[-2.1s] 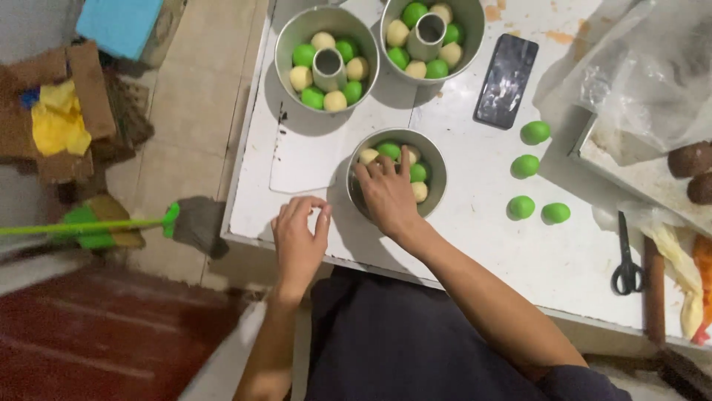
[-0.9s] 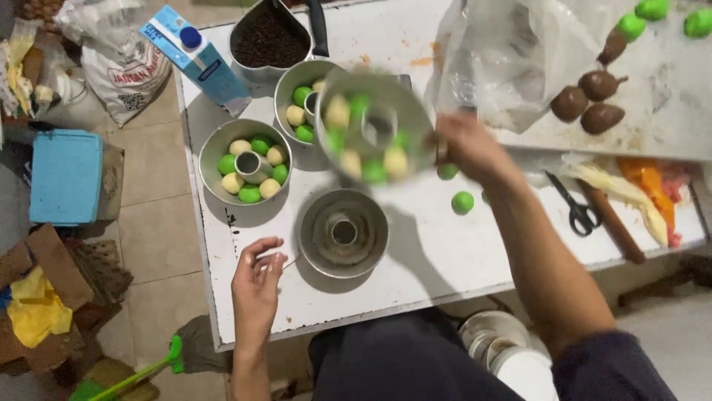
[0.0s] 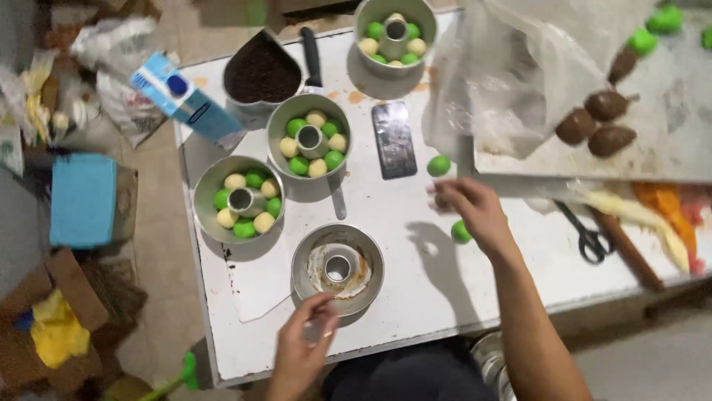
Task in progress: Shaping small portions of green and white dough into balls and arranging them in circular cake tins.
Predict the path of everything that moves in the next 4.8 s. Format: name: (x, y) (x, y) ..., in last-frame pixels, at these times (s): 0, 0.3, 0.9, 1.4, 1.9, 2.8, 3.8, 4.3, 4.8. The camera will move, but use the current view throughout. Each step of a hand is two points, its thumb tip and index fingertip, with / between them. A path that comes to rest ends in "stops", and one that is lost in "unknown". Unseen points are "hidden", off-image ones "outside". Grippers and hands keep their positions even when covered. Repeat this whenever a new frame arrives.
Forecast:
white dough portion: hidden outside outside outside outside hidden hidden (513, 255) (498, 264)
white dough portion: hidden outside outside outside outside (446, 292) (428, 269) (420, 258) (426, 271)
left hand: (337, 321)/(335, 295) (464, 283)/(469, 266) (697, 236)/(690, 225) outside outside (465, 308)/(454, 303) (454, 279)/(446, 275) (438, 265)/(428, 257) (441, 281)/(430, 266)
right hand: (448, 188)/(438, 183) (600, 272)/(583, 261) outside outside outside (479, 292)/(482, 278) (474, 279)/(480, 281) (497, 261)/(505, 252) (484, 281)/(491, 260)

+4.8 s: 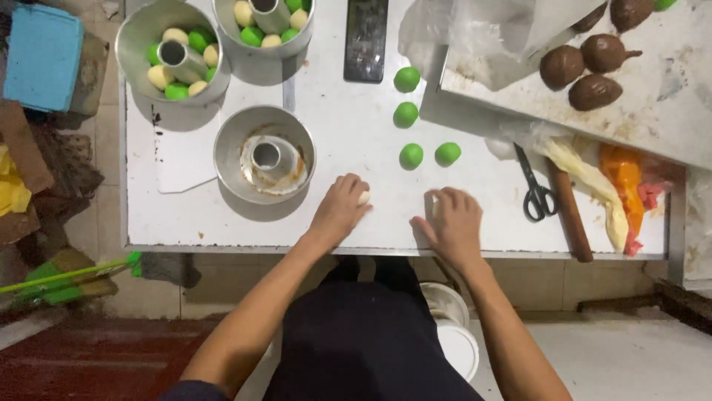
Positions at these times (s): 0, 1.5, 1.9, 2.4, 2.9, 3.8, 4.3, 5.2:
white dough portion: (363, 197) (334, 255) (322, 230) (292, 147) stops
green dough ball: (412, 156) (412, 156) (412, 156) (412, 156) (364, 148) (276, 134) stops
green dough ball: (447, 154) (447, 154) (447, 154) (447, 154) (447, 154) (447, 154) (449, 155) (329, 161)
left hand: (375, 209)/(368, 193) (335, 259)/(350, 240) (329, 237)/(337, 215) (295, 155)/(283, 133) (416, 177)/(422, 162) (283, 132)/(265, 126) (255, 126)/(257, 122) (241, 151)/(247, 136)
right hand: (416, 216)/(428, 196) (349, 263)/(337, 256) (340, 228)/(327, 225) (382, 201)/(397, 176) (455, 187)/(467, 165) (451, 201)/(461, 185) (434, 154)/(461, 146) (294, 161)/(291, 154)

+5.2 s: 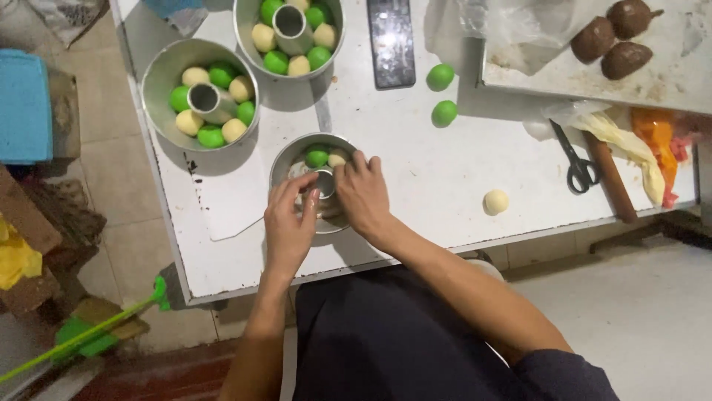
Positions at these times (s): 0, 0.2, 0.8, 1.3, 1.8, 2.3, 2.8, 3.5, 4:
white dough portion: (496, 202) (496, 202) (502, 205) (468, 213) (419, 253) (351, 198) (346, 196) stops
green dough ball: (378, 171) (351, 178) stops
green dough ball: (444, 113) (444, 113) (444, 113) (444, 113) (444, 113) (444, 113) (444, 107) (330, 214) (337, 210)
left hand: (315, 189)/(318, 172) (335, 194)/(338, 176) (523, 212)/(515, 189) (492, 224)/(477, 196) (431, 264)/(425, 235) (344, 205)/(353, 190) (330, 186)/(336, 171) (327, 222)/(334, 207) (351, 227)/(336, 209)
right hand: (347, 179)/(342, 172) (384, 197)/(379, 177) (546, 212)/(550, 192) (495, 218)/(492, 205) (436, 260)/(428, 237) (435, 238)/(440, 206) (433, 113)/(460, 104) (433, 192)/(446, 163) (478, 217)/(484, 194)

